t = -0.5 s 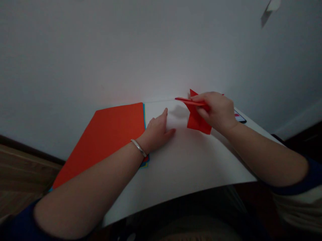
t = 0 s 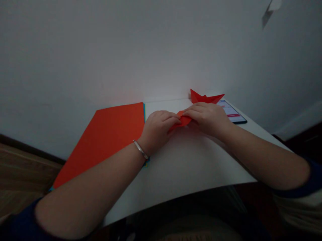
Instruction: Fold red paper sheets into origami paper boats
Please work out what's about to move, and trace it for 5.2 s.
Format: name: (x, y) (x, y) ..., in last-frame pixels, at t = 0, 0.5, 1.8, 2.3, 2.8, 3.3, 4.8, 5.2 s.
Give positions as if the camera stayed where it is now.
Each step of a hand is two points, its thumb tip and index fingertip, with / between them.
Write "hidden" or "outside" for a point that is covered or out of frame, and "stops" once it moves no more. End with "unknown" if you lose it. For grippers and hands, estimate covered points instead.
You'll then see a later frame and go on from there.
left hand: (178, 125)/(179, 123) (171, 129)/(171, 126) (172, 126)/(171, 129) (174, 128)/(172, 129) (173, 127)/(172, 126) (172, 127)/(172, 126) (168, 129)/(173, 122) (167, 123)/(166, 125)
right hand: (189, 118)/(184, 117) (190, 126)/(187, 124) (192, 121)/(196, 123) (185, 125)/(183, 126) (184, 123)/(185, 124) (183, 123)/(185, 124) (190, 123)/(191, 122) (191, 125)/(194, 125)

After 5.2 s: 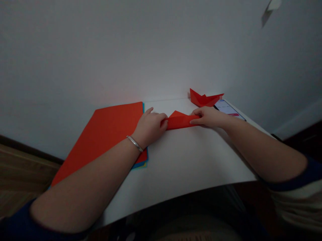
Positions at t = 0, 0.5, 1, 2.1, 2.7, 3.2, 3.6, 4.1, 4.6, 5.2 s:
partly folded red paper sheet: (178, 121) (180, 121) (180, 119) (179, 121) (180, 121) (180, 121) (178, 115) stops
left hand: (166, 121)/(166, 123) (174, 128)/(179, 116) (178, 135)/(181, 123) (179, 139)/(183, 127) (179, 139)/(183, 127) (179, 141)/(183, 127) (184, 136)/(185, 121) (183, 134)/(178, 125) (179, 128)/(167, 126) (166, 122)/(157, 126)
right hand: (190, 122)/(194, 123) (186, 122)/(188, 122) (191, 121)/(196, 121) (194, 122)/(203, 123) (200, 124)/(205, 123) (203, 117)/(198, 115) (186, 122)/(180, 122) (187, 121)/(185, 123) (193, 119)/(192, 123) (199, 121)/(198, 123)

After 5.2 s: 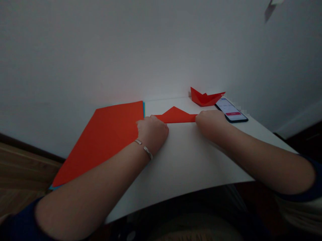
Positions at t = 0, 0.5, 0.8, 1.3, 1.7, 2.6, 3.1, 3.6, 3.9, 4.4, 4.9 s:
partly folded red paper sheet: (176, 116) (176, 116) (177, 116) (178, 116) (177, 117) (178, 118) (183, 115) (182, 118) (182, 118) (183, 120) (181, 119)
left hand: (165, 124)/(156, 128) (164, 124)/(155, 125) (163, 124)/(156, 124) (164, 122)/(160, 119) (166, 123)/(163, 119) (169, 123)/(166, 108) (170, 124)/(176, 120) (170, 126)/(169, 125) (170, 127)/(166, 127) (170, 129)/(164, 130) (176, 131)/(169, 131)
right hand: (199, 123)/(198, 125) (199, 123)/(199, 125) (206, 119)/(205, 121) (187, 120)/(183, 113) (187, 122)/(182, 113) (188, 120)/(188, 120) (192, 115)/(189, 107) (193, 117)/(186, 116) (193, 118)/(188, 119) (200, 120)/(193, 120) unknown

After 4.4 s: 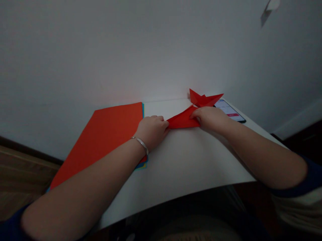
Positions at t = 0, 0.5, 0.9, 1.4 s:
left hand: (169, 128)/(163, 130) (175, 130)/(168, 131) (174, 129)/(171, 129) (172, 129)/(172, 126)

